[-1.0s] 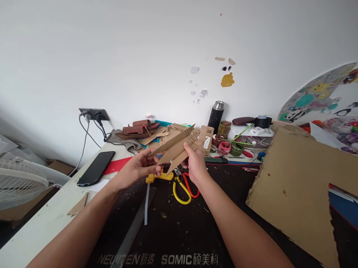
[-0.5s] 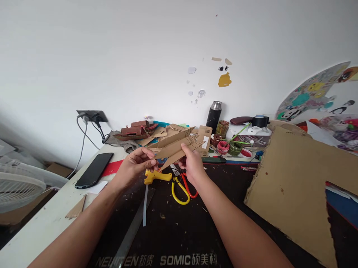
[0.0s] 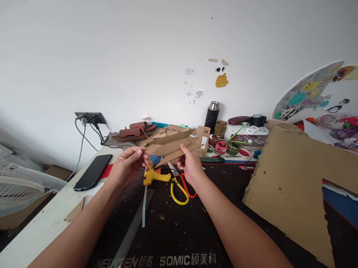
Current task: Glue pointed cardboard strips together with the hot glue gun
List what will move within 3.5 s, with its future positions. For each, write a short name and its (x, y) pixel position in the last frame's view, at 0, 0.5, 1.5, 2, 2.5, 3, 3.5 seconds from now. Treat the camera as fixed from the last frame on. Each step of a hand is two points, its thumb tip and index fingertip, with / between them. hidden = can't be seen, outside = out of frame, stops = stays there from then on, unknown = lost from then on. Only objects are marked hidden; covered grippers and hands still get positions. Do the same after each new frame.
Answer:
three-pointed cardboard strip assembly: (169, 147) (165, 149) (156, 188) (158, 180) (160, 180) (159, 182) (158, 182)
left hand: (144, 151)/(145, 151) (151, 152)/(151, 154) (147, 162)/(148, 159) (151, 159)/(152, 158) (160, 160)/(161, 154) stops
right hand: (180, 144)/(181, 154) (169, 147)/(171, 162) (149, 174)/(156, 177) (159, 162)/(165, 170) (161, 158)/(159, 159) (162, 159)/(159, 157) (160, 160)/(157, 160)

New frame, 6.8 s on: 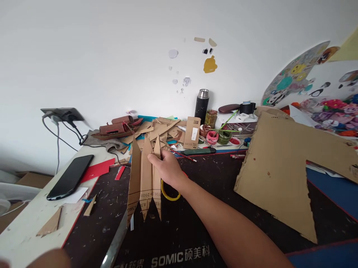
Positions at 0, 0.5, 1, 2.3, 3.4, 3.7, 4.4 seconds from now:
three-pointed cardboard strip assembly: (146, 176) (144, 177) (146, 176) (146, 179) (146, 180) (145, 182) (143, 186)
right hand: (148, 155)/(154, 161) (147, 158)/(153, 164) (148, 157)/(153, 163) (148, 154)/(145, 153) (147, 156)/(143, 155) (147, 157)/(143, 154) (146, 160)/(143, 157)

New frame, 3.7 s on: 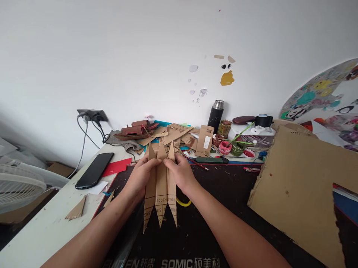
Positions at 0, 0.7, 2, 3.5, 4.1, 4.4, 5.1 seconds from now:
three-pointed cardboard strip assembly: (161, 183) (159, 187) (159, 189) (158, 190) (158, 185) (160, 187) (159, 191)
right hand: (164, 160)/(160, 157) (163, 163)/(160, 159) (162, 163)/(160, 158) (162, 165)/(157, 160) (161, 161)/(158, 157) (161, 162)/(158, 160) (165, 157)/(166, 163)

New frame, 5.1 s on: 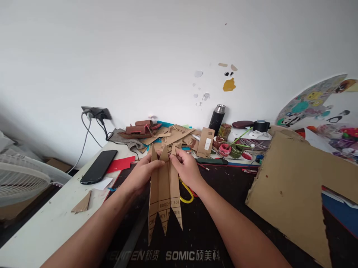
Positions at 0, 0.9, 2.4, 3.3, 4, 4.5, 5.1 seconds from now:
three-pointed cardboard strip assembly: (164, 188) (166, 185) (166, 195) (165, 193) (160, 175) (155, 177) (155, 179)
left hand: (165, 162)/(165, 156) (157, 149)/(162, 151) (163, 163)/(161, 163) (164, 163)/(161, 162) (163, 154)/(165, 154) (160, 155)/(158, 159) (160, 155)/(158, 163)
right hand: (169, 156)/(170, 161) (168, 156)/(170, 164) (163, 164)/(170, 172) (162, 165)/(168, 174) (170, 155)/(175, 165) (163, 161)/(169, 169) (163, 162)/(167, 170)

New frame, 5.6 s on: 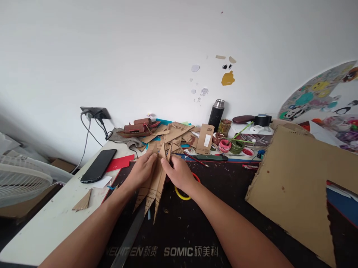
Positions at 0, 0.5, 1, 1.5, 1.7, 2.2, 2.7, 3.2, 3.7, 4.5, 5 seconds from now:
left hand: (158, 153)/(155, 161) (158, 153)/(155, 162) (160, 154)/(157, 163) (160, 153)/(157, 162) (159, 153)/(156, 162) (159, 150)/(155, 160) (144, 141)/(150, 150) (144, 141)/(148, 156) (154, 148)/(152, 156) (153, 150)/(155, 155) (154, 151)/(157, 152)
right hand: (162, 158)/(164, 165) (163, 157)/(166, 166) (163, 158)/(165, 165) (163, 159)/(166, 166) (163, 159)/(165, 166) (160, 161)/(169, 170) stops

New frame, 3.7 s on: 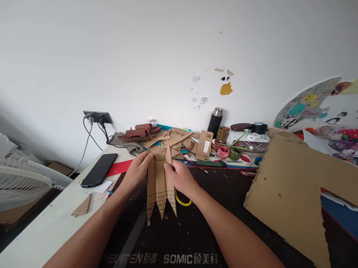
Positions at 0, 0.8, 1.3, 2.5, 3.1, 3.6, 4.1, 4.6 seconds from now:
left hand: (156, 153)/(153, 162) (154, 156)/(156, 161) (155, 157)/(158, 158) (158, 157)/(161, 159) (155, 157)/(154, 166) (158, 158)/(157, 167) (160, 159)/(161, 157) (165, 163)/(163, 159)
right hand: (164, 164)/(170, 173) (163, 167)/(170, 175) (163, 167)/(170, 174) (166, 163)/(173, 171) (166, 164)/(173, 172) (165, 164)/(167, 171) (165, 163)/(164, 170) (164, 163)/(162, 169)

